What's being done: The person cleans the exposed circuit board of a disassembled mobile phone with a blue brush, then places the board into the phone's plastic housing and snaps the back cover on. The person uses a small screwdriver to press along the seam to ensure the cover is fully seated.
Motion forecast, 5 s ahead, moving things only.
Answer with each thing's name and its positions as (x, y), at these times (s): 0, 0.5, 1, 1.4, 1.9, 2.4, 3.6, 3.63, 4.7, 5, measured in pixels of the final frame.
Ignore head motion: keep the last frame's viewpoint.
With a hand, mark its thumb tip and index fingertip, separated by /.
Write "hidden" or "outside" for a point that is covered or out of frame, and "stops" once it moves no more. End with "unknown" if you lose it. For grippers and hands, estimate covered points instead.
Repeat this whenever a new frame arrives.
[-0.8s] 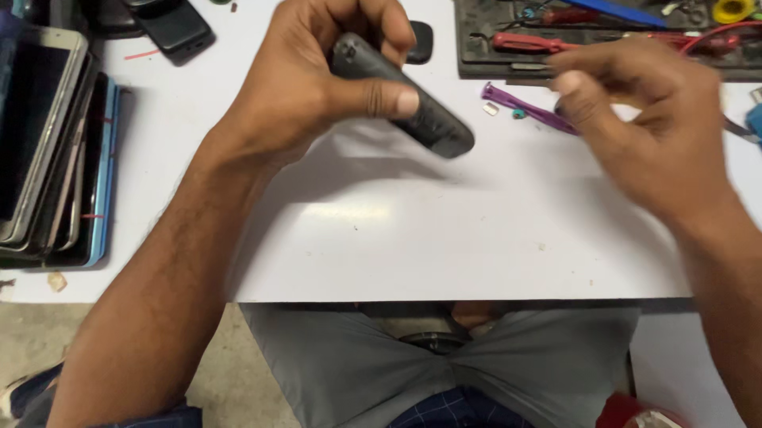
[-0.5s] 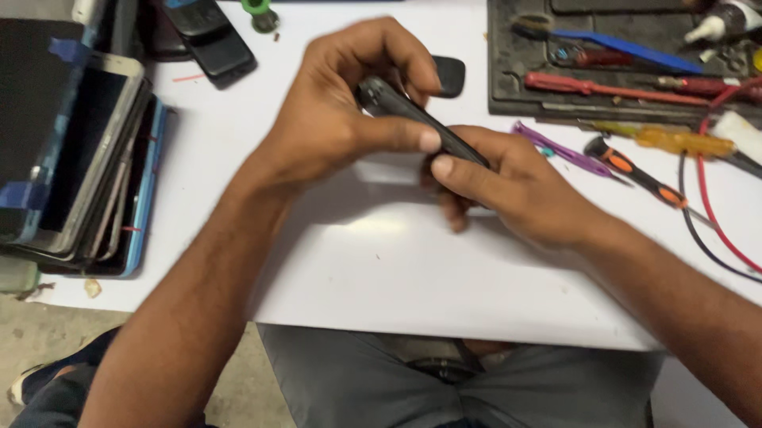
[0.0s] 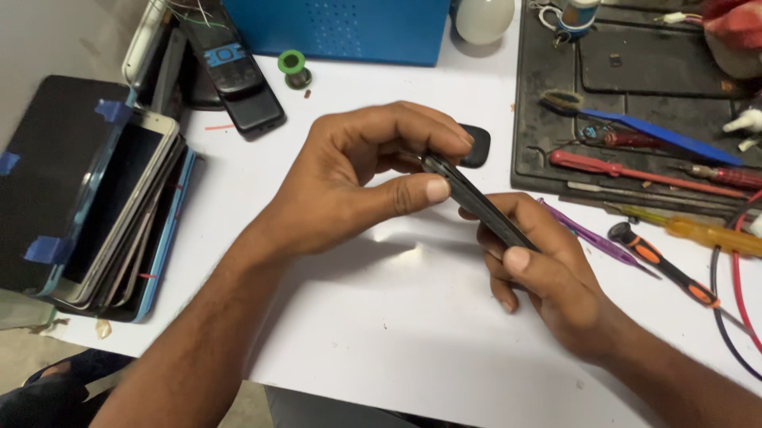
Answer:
black keypad phone: (481, 208) (486, 212) (502, 190) (492, 197) (502, 217) (526, 252) (508, 204) (508, 204) (501, 209) (496, 214)
left hand: (443, 192)/(451, 160) (452, 196)/(463, 171) (479, 200)/(480, 137) (497, 228)/(495, 146) (505, 238)/(516, 187) (521, 284)/(555, 222) (501, 226)/(498, 197) (502, 227)/(497, 198) (498, 229)/(498, 204) (498, 215)/(491, 204)
right hand: (513, 255)/(470, 220) (519, 254)/(476, 221) (519, 247)/(491, 198) (466, 266)/(484, 231) (547, 217)/(532, 175) (557, 261)/(552, 219) (545, 222)/(554, 189) (545, 222)/(554, 191) (571, 222)/(550, 190) (556, 189)/(537, 190)

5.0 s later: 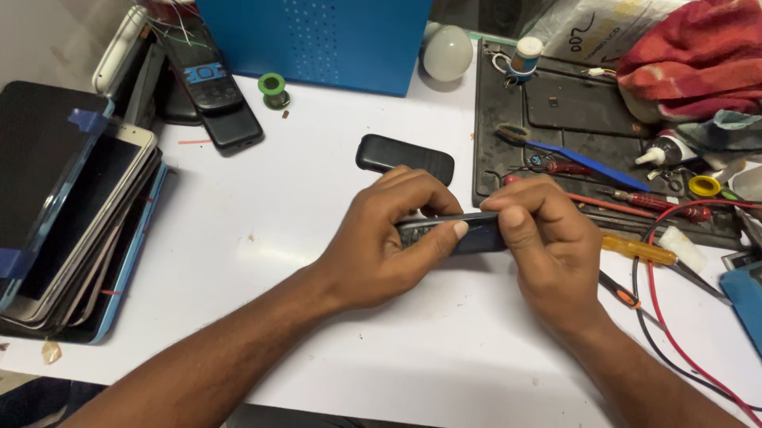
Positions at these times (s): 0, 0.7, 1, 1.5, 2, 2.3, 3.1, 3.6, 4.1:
black keypad phone: (458, 232) (470, 230) (452, 184) (345, 91) (391, 123) (410, 147) (410, 153) (420, 146) (416, 165)
black phone back cover: (405, 158) (405, 158) (405, 158) (405, 158) (461, 136) (432, 138) (422, 155) (422, 149) (417, 166)
left hand: (461, 232)/(455, 223) (451, 201)/(443, 238) (433, 176)/(438, 186) (333, 72)/(370, 92) (380, 113)/(410, 113) (407, 148)/(414, 127) (412, 158)/(428, 145) (405, 134)/(410, 109) (392, 127)/(401, 111)
right hand: (508, 210)/(492, 211) (519, 193)/(501, 206) (546, 174)/(514, 185) (442, 193)/(446, 154) (462, 158)/(482, 132) (437, 184)/(450, 143) (417, 203)/(436, 153) (449, 179)/(441, 181) (413, 212)/(426, 189)

